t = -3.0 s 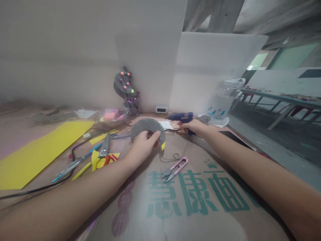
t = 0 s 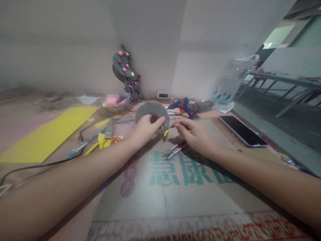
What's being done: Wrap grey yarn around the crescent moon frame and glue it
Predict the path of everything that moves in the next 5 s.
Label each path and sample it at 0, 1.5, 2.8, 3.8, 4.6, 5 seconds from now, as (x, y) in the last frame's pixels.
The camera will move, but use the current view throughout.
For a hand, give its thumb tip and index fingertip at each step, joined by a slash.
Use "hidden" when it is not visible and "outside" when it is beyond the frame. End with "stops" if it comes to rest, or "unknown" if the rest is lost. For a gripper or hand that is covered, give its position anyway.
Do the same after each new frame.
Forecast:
grey yarn-wrapped crescent moon: (154, 108) (153, 107) (164, 109) stops
left hand: (165, 118)/(161, 126) (164, 117)/(160, 126) (173, 125)/(167, 130) (173, 132)/(176, 131) (175, 129)/(170, 134) (168, 123)/(165, 131)
right hand: (175, 125)/(170, 129) (169, 138)/(170, 134) (176, 122)/(177, 127) stops

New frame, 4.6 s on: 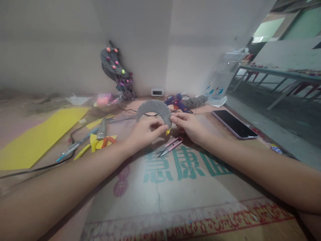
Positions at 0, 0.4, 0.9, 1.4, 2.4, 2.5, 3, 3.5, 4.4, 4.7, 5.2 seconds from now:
grey yarn-wrapped crescent moon: (155, 106) (155, 108) (148, 105) (148, 106) (149, 107) (149, 107) (153, 108) (150, 105) stops
left hand: (168, 125)/(164, 131) (161, 120)/(159, 129) (159, 116)/(152, 126) (158, 117)/(153, 127) (160, 118)/(155, 128) (160, 118)/(154, 128) (164, 119)/(156, 130) stops
right hand: (169, 117)/(171, 122) (168, 118)/(171, 123) (165, 125)/(166, 126) (166, 124)/(169, 128) (170, 118)/(166, 122) (171, 115)/(167, 119) (166, 123)/(169, 129) (165, 126)/(166, 120) (165, 126)/(166, 130) (165, 126)/(166, 130) (168, 121)/(166, 120)

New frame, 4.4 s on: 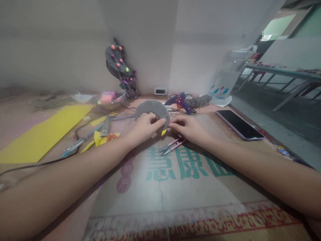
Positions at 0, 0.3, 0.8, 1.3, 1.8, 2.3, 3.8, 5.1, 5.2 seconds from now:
pink thread snips: (173, 145) (173, 145) (173, 145) (173, 145) (169, 148) (168, 146) (176, 130) (177, 133) (177, 133)
right hand: (168, 124)/(169, 129) (169, 124)/(170, 128) (171, 120)/(169, 118) (170, 122)/(170, 127) (176, 151)/(170, 148) (178, 144)/(167, 145) (175, 134)/(169, 131) (177, 134)/(173, 134) (177, 134)/(173, 134)

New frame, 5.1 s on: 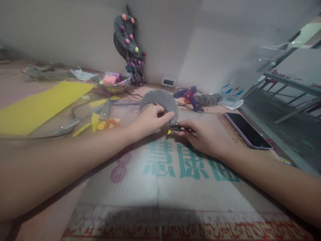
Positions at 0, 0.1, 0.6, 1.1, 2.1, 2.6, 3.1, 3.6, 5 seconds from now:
pink thread snips: (182, 129) (182, 129) (181, 129) (182, 125) (187, 128) (188, 126) (185, 120) (182, 126) (182, 125)
right hand: (182, 131)/(177, 129) (181, 130)/(177, 129) (182, 130)/(177, 129) (184, 128)/(182, 131) (182, 129)/(179, 129) (185, 128)/(181, 128) (187, 122)/(181, 116) (181, 128)/(178, 126) (182, 128)/(179, 126)

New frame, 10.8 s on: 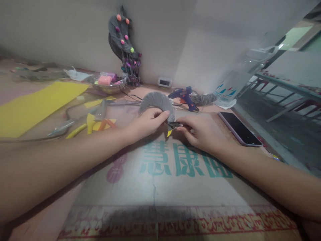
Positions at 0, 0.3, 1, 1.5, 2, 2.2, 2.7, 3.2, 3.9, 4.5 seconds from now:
grey yarn-wrapped crescent moon: (158, 100) (159, 101) (162, 105) (162, 108) (169, 104) (167, 104) (170, 103) (167, 108) (167, 102) (162, 96)
pink thread snips: (179, 125) (179, 127) (185, 123) (186, 122) (189, 121) (188, 127) (187, 125) (188, 125) (190, 117) (188, 121)
left hand: (171, 112)/(161, 128) (172, 114)/(160, 129) (174, 117)/(164, 130) (173, 120)/(161, 129) (175, 118)/(168, 129) (177, 119)/(172, 127) (172, 115)/(167, 125) (175, 123)/(171, 130) (175, 119)/(165, 128) (171, 114)/(164, 124)
right hand: (178, 127)/(175, 126) (177, 129)/(174, 128) (178, 124)/(179, 127) (178, 122)/(181, 129) (182, 120)/(186, 126) (185, 128)/(186, 130) (187, 127)/(182, 125) (184, 126)/(181, 126) (181, 119)/(178, 122) (178, 123)/(179, 127)

